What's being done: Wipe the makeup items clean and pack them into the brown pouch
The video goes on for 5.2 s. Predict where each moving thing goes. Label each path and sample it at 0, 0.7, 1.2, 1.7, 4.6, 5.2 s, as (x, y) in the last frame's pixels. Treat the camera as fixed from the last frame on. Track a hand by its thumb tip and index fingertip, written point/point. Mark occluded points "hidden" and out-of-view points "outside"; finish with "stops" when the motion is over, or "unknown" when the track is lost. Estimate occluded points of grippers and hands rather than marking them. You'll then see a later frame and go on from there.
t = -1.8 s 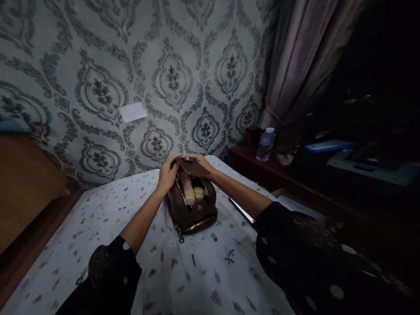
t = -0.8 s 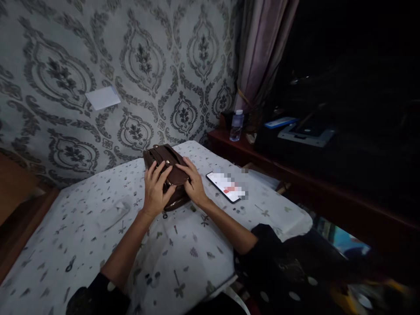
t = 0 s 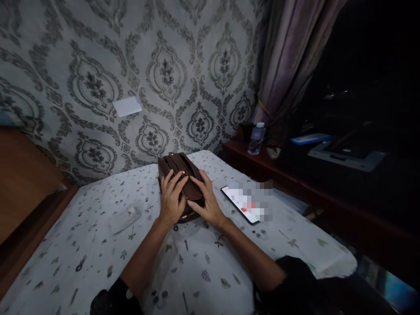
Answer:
left hand: (186, 191)/(189, 177) (184, 190)/(187, 178) (183, 188)/(178, 172) (174, 176)/(176, 177) (165, 153)/(163, 154) unknown
right hand: (189, 200)/(190, 177) (187, 196)/(196, 171) (190, 186)/(191, 169) (192, 184)/(192, 169) (176, 196)/(185, 176) (176, 196)/(185, 176)

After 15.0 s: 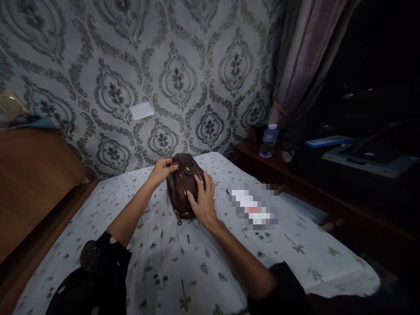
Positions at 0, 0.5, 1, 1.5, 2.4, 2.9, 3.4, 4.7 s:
left hand: (178, 166)/(174, 170) (185, 167)/(184, 165) (196, 161)/(193, 166) (200, 169)/(194, 173) (183, 175)/(178, 180) (193, 174)/(193, 168) (198, 170)/(196, 174) (184, 175)/(179, 181)
right hand: (189, 190)/(194, 175) (191, 193)/(197, 177) (191, 193)/(195, 178) (190, 193)/(195, 178) (190, 194)/(195, 177) (203, 188)/(209, 177) (200, 187)/(208, 177) (195, 194)/(208, 175)

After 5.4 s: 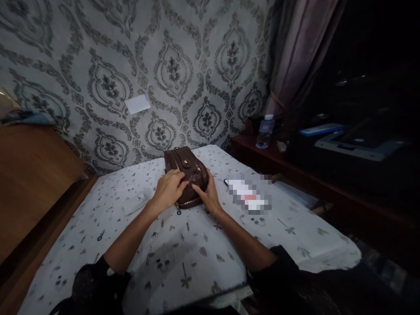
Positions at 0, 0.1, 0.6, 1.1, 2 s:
left hand: (185, 181)/(184, 184) (190, 180)/(190, 177) (196, 167)/(197, 170) (201, 181)/(202, 186) (184, 193)/(187, 196)

